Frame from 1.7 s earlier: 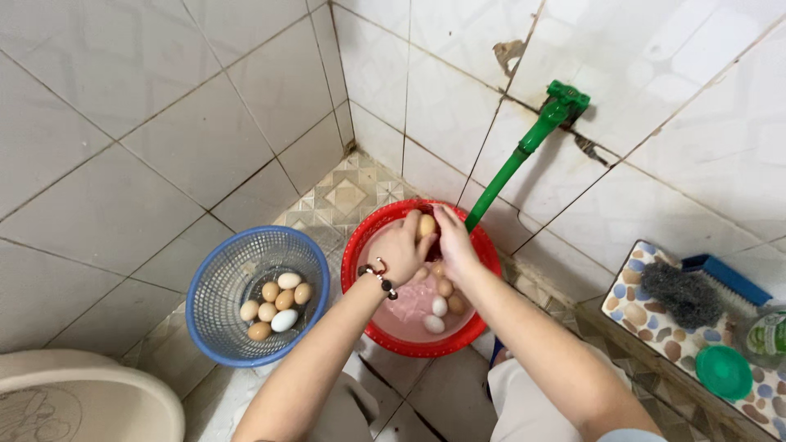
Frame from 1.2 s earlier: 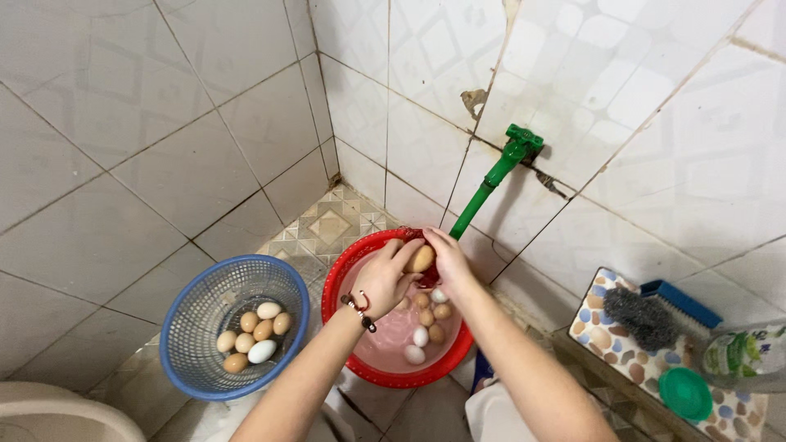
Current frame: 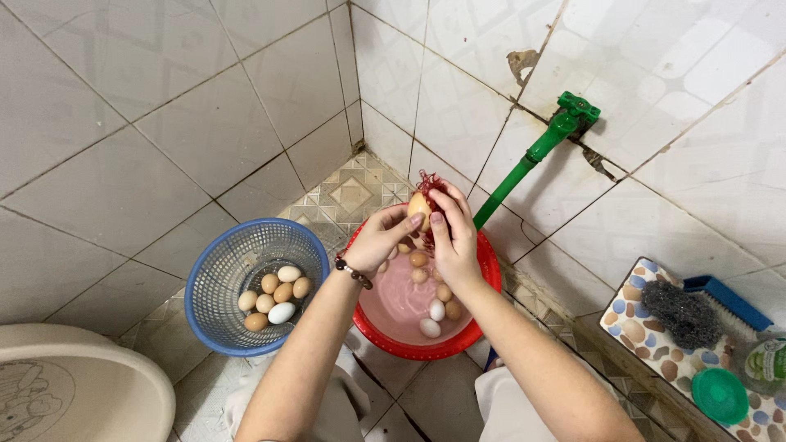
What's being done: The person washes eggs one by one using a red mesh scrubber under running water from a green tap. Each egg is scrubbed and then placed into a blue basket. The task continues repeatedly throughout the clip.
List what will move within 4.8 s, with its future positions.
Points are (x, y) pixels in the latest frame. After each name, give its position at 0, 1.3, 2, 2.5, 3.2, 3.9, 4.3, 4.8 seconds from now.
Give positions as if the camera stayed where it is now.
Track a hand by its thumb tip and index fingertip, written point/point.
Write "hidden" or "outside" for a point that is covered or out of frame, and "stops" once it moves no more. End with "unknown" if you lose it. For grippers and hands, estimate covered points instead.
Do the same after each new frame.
red mesh scrubber: (431, 193) (441, 195) (393, 295) (387, 312) (436, 219) (434, 209) stops
brown egg: (419, 209) (411, 212) (337, 216) (303, 234) (397, 220) (420, 220) (414, 208) (413, 205)
left hand: (416, 216)/(426, 215) (389, 201)/(414, 210) (314, 206)/(344, 211) (282, 222)/(317, 226) (385, 205)/(397, 219) (410, 218)/(419, 217) (416, 212)/(415, 196) (410, 227)/(421, 195)
right hand: (435, 213)/(431, 195) (459, 185)/(451, 170) (400, 291)/(404, 276) (386, 314)/(382, 300) (452, 203)/(432, 202) (444, 193)/(438, 185) (426, 193)/(425, 194) (429, 190)/(425, 190)

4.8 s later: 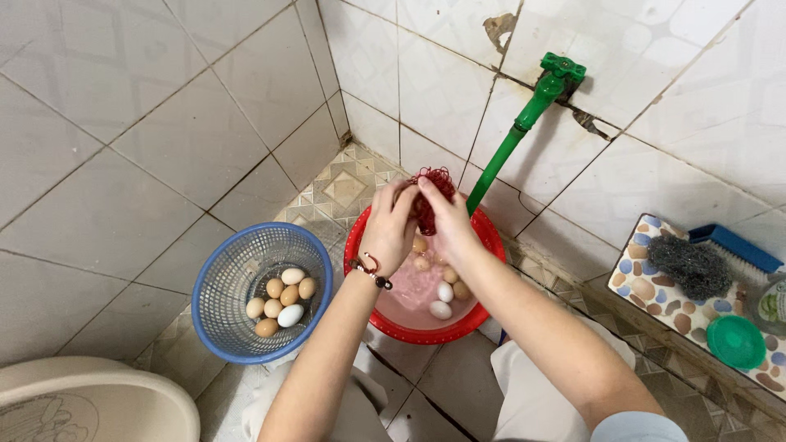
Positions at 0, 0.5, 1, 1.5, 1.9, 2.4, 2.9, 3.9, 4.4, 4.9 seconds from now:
red mesh scrubber: (432, 196) (427, 193) (438, 187) (457, 173) (427, 189) (434, 183) (432, 184) (424, 189) (398, 203) (400, 209)
brown egg: (413, 197) (413, 195) (431, 195) (433, 204) (422, 201) (410, 199) (418, 198) (409, 216) (404, 225) (412, 226)
left hand: (409, 220)/(416, 186) (404, 218)/(405, 184) (414, 216)/(413, 181) (430, 226)/(418, 188) (412, 224)/(409, 187) (417, 213)/(403, 191) (403, 205)/(417, 195) (399, 210)/(414, 211) (374, 212)/(393, 218) (375, 204)/(393, 206)
right hand: (424, 180)/(420, 180) (418, 184)/(417, 184) (434, 170)/(426, 173) (440, 162)/(441, 163) (413, 183)/(416, 178) (427, 172)/(422, 174) (434, 168)/(424, 178) (410, 183)/(409, 176) (387, 200)/(395, 182) (389, 209)/(396, 188)

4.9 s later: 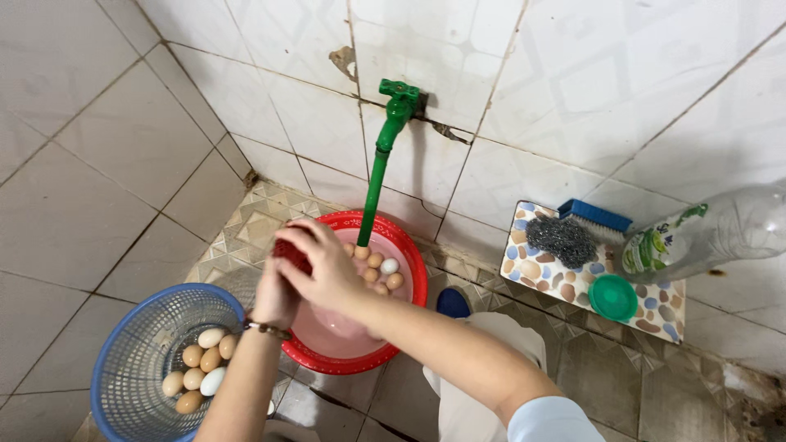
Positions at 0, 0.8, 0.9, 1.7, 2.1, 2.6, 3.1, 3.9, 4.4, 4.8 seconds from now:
red mesh scrubber: (291, 253) (324, 235) (325, 238) (333, 245) (339, 229) (298, 272) (314, 246) (372, 249) (371, 251) (347, 237)
brown egg: (300, 271) (317, 268) (310, 262) (277, 235) (178, 296) (183, 347) (181, 346) stops
cream egg: hidden hidden hidden hidden (304, 292) (304, 292) (304, 292) (315, 284) (336, 283) (354, 282)
left hand: (279, 246)/(300, 244) (303, 250)/(321, 262) (294, 243)/(317, 256) (309, 243)/(277, 215) (209, 294)/(185, 289) (198, 348)/(179, 346) (197, 316)/(175, 309) (330, 288)/(322, 275) (348, 302)/(339, 291) (360, 265)/(361, 268)
right hand: (279, 256)/(283, 233) (314, 224)/(307, 227) (324, 217)/(314, 228) (338, 212)/(317, 215) (345, 205)/(322, 209) (298, 251)/(292, 255) (312, 232)/(308, 230) (366, 254)/(365, 243) (365, 254)/(365, 243) (343, 233)/(341, 225)

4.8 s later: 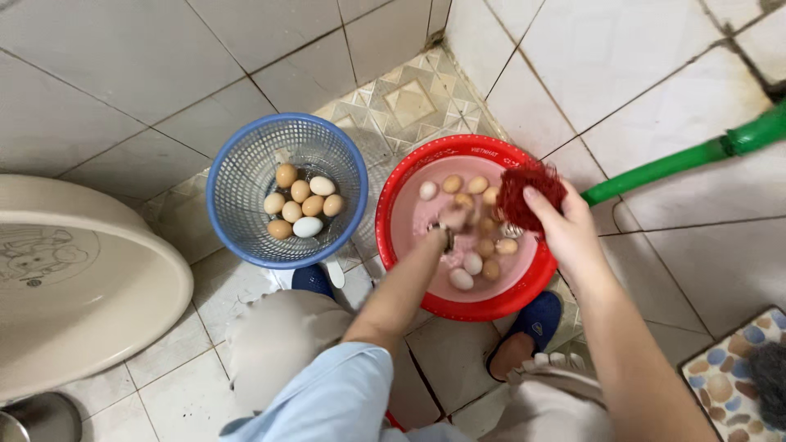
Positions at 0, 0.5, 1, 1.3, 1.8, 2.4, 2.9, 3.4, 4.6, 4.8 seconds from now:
red mesh scrubber: (529, 196) (527, 156) (536, 165) (552, 173) (553, 183) (548, 186) (552, 193) (574, 188) (572, 210) (555, 223)
cream egg: (457, 217) (493, 161) (523, 207) (523, 196) (526, 219) (536, 203) (571, 248) (574, 254) (538, 200) (553, 225)
left hand: (475, 207)/(470, 208) (494, 164)/(497, 140) (506, 211)/(522, 172) (517, 199)/(533, 163) (518, 215)/(537, 179) (509, 207)/(521, 152) (528, 226)/(548, 187) (536, 240)/(553, 191) (489, 142)/(526, 157) (509, 167)/(541, 178)
right hand: (531, 191)/(529, 177) (540, 156)/(536, 140) (555, 162)/(532, 154) (544, 167)/(547, 153) (550, 175)/(553, 164) (593, 182)/(551, 157) (600, 175)/(561, 155) (581, 170)/(573, 165) (578, 203)/(577, 166) (527, 214)/(562, 185)

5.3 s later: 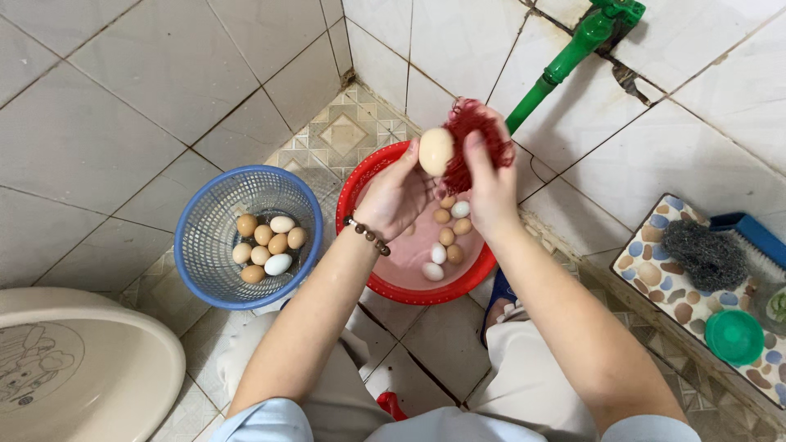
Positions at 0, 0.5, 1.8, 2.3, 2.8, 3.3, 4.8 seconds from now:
red mesh scrubber: (476, 141) (484, 139) (400, 183) (400, 184) (429, 178) (484, 194) (432, 154)
cream egg: (436, 151) (451, 174) (256, 218) (287, 216) (271, 213) (249, 209) (249, 209)
left hand: (412, 142)/(445, 147) (425, 159)/(452, 158) (250, 211)/(251, 220) (297, 224)/(283, 216) (300, 198)/(285, 189) (398, 249)/(408, 228) (410, 144)/(417, 151)
right hand: (468, 134)/(465, 115) (472, 121)/(467, 129) (393, 156)/(389, 157) (391, 166)/(387, 169) (421, 162)/(417, 165) (476, 178)/(473, 181) (424, 142)/(429, 130)

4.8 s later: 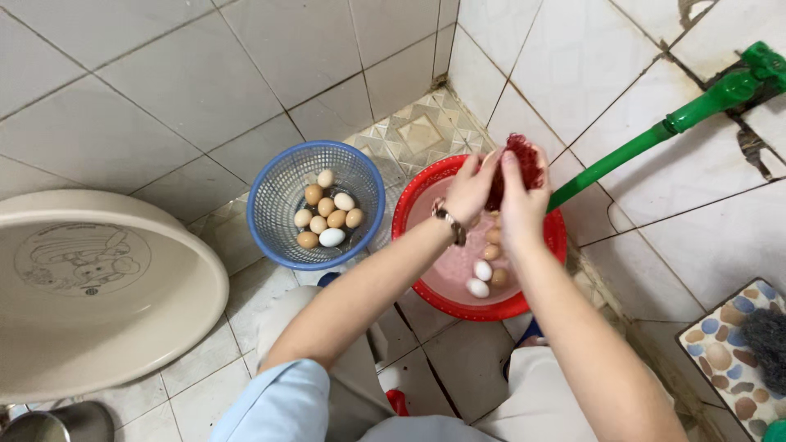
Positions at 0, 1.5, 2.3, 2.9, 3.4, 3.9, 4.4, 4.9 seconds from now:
red mesh scrubber: (516, 169) (528, 180) (552, 170) (555, 170) (557, 170) (548, 177) (572, 170) (557, 171)
pale beige egg: hidden (516, 178) (519, 165) (524, 179) (525, 175) (524, 177) (538, 179) (549, 187)
left hand: (491, 155)/(494, 165) (512, 200)/(517, 157) (511, 190)/(512, 137) (520, 205)/(527, 150) (515, 200)/(522, 149) (520, 200)/(525, 157) (529, 203)/(529, 159) (514, 202)/(533, 169)
right hand: (512, 157)/(519, 147) (531, 157)/(516, 155) (598, 155)/(556, 136) (546, 150)/(545, 148) (553, 151)/(552, 144) (552, 151)/(535, 152) (569, 142)/(559, 142) (556, 152)/(542, 154)

